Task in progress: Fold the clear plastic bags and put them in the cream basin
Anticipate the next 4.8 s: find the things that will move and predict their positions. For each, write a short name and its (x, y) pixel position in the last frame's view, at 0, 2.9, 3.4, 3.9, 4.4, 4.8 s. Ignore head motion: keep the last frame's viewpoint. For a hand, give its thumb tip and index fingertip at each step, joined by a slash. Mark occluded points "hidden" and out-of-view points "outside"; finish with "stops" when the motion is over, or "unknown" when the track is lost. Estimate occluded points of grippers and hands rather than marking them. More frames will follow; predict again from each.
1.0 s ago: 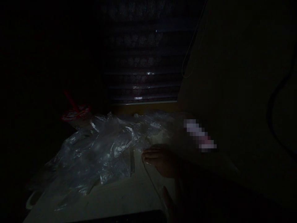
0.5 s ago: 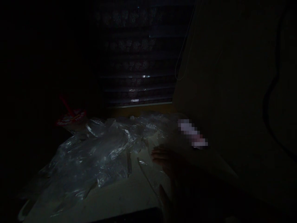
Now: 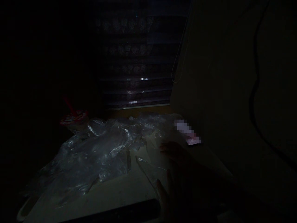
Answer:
clear plastic bag: (157, 170) (156, 166) (155, 170) (154, 166) stops
right hand: (165, 162)/(159, 153) (166, 177)/(160, 169) (167, 184)/(157, 172) (168, 161)/(161, 148) (171, 165)/(161, 155) (173, 161)/(164, 153)

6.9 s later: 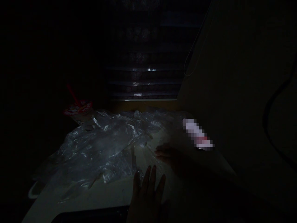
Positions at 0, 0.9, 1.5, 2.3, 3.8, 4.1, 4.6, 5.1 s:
clear plastic bag: (157, 166) (162, 162) (159, 167) (158, 168) (159, 167) stops
left hand: (165, 197)/(166, 177) (164, 186)/(166, 166) unknown
right hand: (165, 161)/(153, 156) (186, 147)/(183, 141) (189, 171)/(185, 163) (172, 153)/(163, 145) (170, 149)/(164, 143) (170, 149)/(163, 143) (170, 149)/(163, 143) (172, 146)/(165, 141)

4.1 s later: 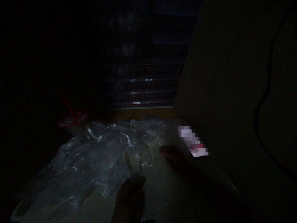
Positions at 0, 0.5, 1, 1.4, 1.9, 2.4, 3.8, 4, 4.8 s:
clear plastic bag: (155, 180) (154, 177) (155, 178) (156, 181) (159, 186) (160, 185) (161, 191) (161, 190) (164, 186)
right hand: (166, 159)/(160, 153) (166, 159)/(159, 153) (168, 156)/(161, 151) (167, 156)/(161, 151) (168, 156)/(161, 152) (169, 155)/(162, 152) (154, 198)/(143, 177) (153, 206)/(143, 178) (185, 161)/(182, 156)

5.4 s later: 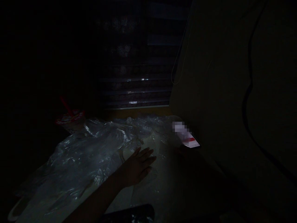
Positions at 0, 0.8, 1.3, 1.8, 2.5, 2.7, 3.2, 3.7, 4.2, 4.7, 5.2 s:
clear plastic bag: (158, 173) (157, 174) (155, 176) (153, 179) (155, 179) (155, 180) (156, 180) (156, 180) (155, 181) stops
left hand: (149, 170)/(157, 160) (151, 170)/(157, 159) (153, 167)/(158, 159) (157, 166)/(161, 163) (155, 168)/(159, 168) (155, 173)/(160, 170) (160, 184)/(167, 166) (159, 185)/(166, 167) (145, 162)/(152, 154) (134, 190)/(146, 175) (136, 209)/(152, 190)
right hand: (177, 153)/(176, 149) (179, 146)/(175, 143) (168, 156)/(163, 153) (164, 153)/(158, 147) (174, 167)/(169, 162) (174, 168)/(168, 161) (172, 172)/(166, 157) (172, 175)/(166, 158) (172, 166)/(164, 155) (180, 182)/(169, 167) (179, 184)/(170, 171)

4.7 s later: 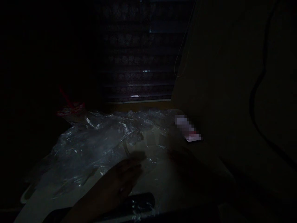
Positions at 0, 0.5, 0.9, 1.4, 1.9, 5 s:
clear plastic bag: (155, 173) (155, 173) (156, 168) (158, 167) (159, 164) (159, 162)
left hand: (134, 179)/(146, 165) (136, 196)/(152, 179) (142, 195)/(151, 182) (143, 190)/(152, 172) (142, 200)/(152, 181) (143, 177)/(145, 170)
right hand: (180, 172)/(169, 159) (179, 174)/(170, 162) (182, 179)/(174, 170) (182, 184)/(174, 173) (180, 186)/(172, 177) (182, 157)/(179, 153)

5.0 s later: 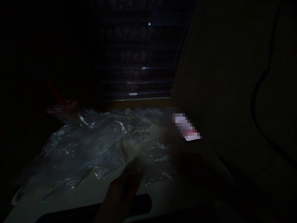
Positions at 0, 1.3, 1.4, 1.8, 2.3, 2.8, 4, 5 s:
left hand: (140, 178)/(142, 170) (147, 181)/(146, 181) (145, 181)/(146, 182) (138, 183)/(142, 186) (134, 186)/(142, 187) (153, 180)/(150, 157) (156, 185)/(144, 157) (151, 171)/(151, 154)

